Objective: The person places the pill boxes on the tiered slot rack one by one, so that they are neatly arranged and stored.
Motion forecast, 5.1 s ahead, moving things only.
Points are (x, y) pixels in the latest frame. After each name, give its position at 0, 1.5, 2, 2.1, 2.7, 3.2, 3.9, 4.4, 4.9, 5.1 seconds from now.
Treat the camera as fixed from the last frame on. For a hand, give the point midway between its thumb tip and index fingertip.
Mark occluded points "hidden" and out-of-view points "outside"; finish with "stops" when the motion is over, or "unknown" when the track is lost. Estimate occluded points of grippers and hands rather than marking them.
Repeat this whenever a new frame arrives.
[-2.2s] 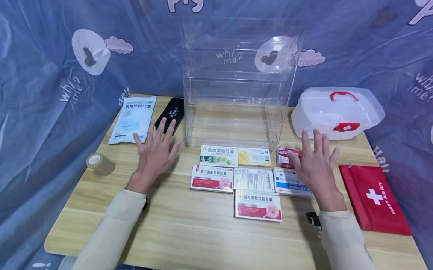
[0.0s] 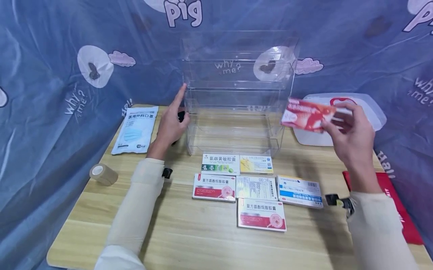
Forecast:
red ibuprofen pill box: (309, 116) (209, 42) (204, 43) stops
white, blue and orange pill box: (300, 192) (300, 192) (300, 192) (300, 192) (300, 192) (300, 192) (297, 193) (297, 193) (303, 187) (302, 181)
right hand: (335, 112) (233, 30) (226, 32) (227, 30) (280, 70) (313, 155) (315, 189) (317, 193) (325, 186) (327, 179)

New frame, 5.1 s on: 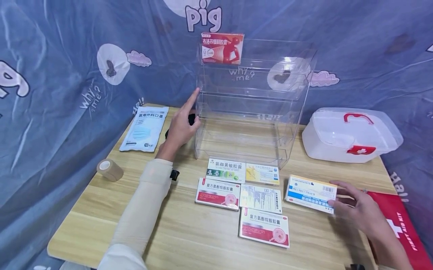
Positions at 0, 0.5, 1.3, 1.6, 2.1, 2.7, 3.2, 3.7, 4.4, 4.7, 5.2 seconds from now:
white, blue and orange pill box: (311, 195) (319, 134) (284, 30) (277, 41) (268, 49) stops
right hand: (337, 194) (348, 133) (313, 19) (307, 27) (296, 36) (301, 35) (310, 90) (313, 181) (290, 222) (287, 223) (288, 227)

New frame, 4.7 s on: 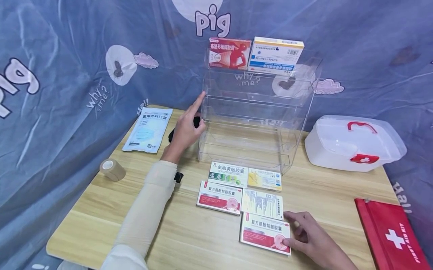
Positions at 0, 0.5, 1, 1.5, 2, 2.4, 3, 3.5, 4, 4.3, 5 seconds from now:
white and red capsule box: (265, 233) (267, 234) (272, 237) (293, 195) (296, 115) (276, 82) (260, 84) (232, 83) stops
right hand: (289, 230) (289, 234) (296, 235) (321, 195) (325, 117) (305, 78) (284, 78) (257, 78) (256, 81) (267, 108) (285, 202)

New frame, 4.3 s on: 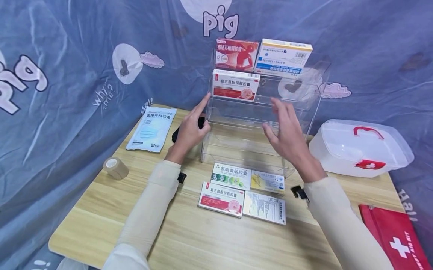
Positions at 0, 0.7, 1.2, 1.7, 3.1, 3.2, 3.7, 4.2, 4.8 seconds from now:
white pill box with fine print: (265, 208) (265, 207) (265, 207) (265, 210) (301, 101) (304, 94) (299, 77) (288, 87) (279, 90)
right hand: (273, 111) (288, 205) (286, 212) (286, 216) (331, 102) (334, 94) (330, 73) (321, 76) (308, 87)

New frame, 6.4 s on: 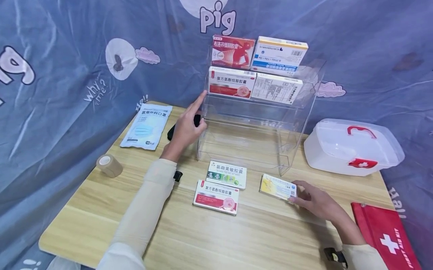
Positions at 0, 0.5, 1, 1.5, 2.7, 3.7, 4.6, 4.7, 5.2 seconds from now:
small yellow and white pill box: (278, 187) (277, 190) (282, 139) (264, 111) (226, 110) stops
white and red capsule box: (216, 197) (216, 197) (216, 197) (216, 197) (216, 197) (220, 199) (243, 205) (244, 200) (281, 130)
right hand: (296, 194) (300, 191) (307, 140) (289, 108) (250, 111) (241, 201) (266, 203) (269, 198) (309, 131)

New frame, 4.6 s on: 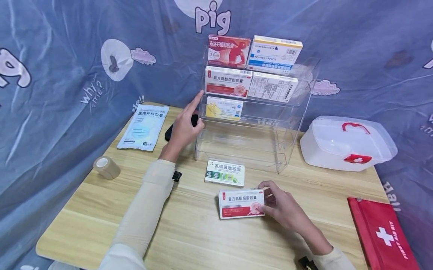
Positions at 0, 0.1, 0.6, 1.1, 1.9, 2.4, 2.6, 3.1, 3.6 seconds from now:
white and red capsule box: (242, 203) (242, 198) (277, 128) (272, 106) (260, 111) stops
green and white pill box: (225, 173) (225, 173) (225, 173) (225, 173) (225, 173) (225, 173) (225, 172) (250, 184) (248, 177)
right hand: (265, 201) (267, 195) (305, 129) (300, 100) (281, 111) (245, 174) (249, 184) (269, 188) (270, 178)

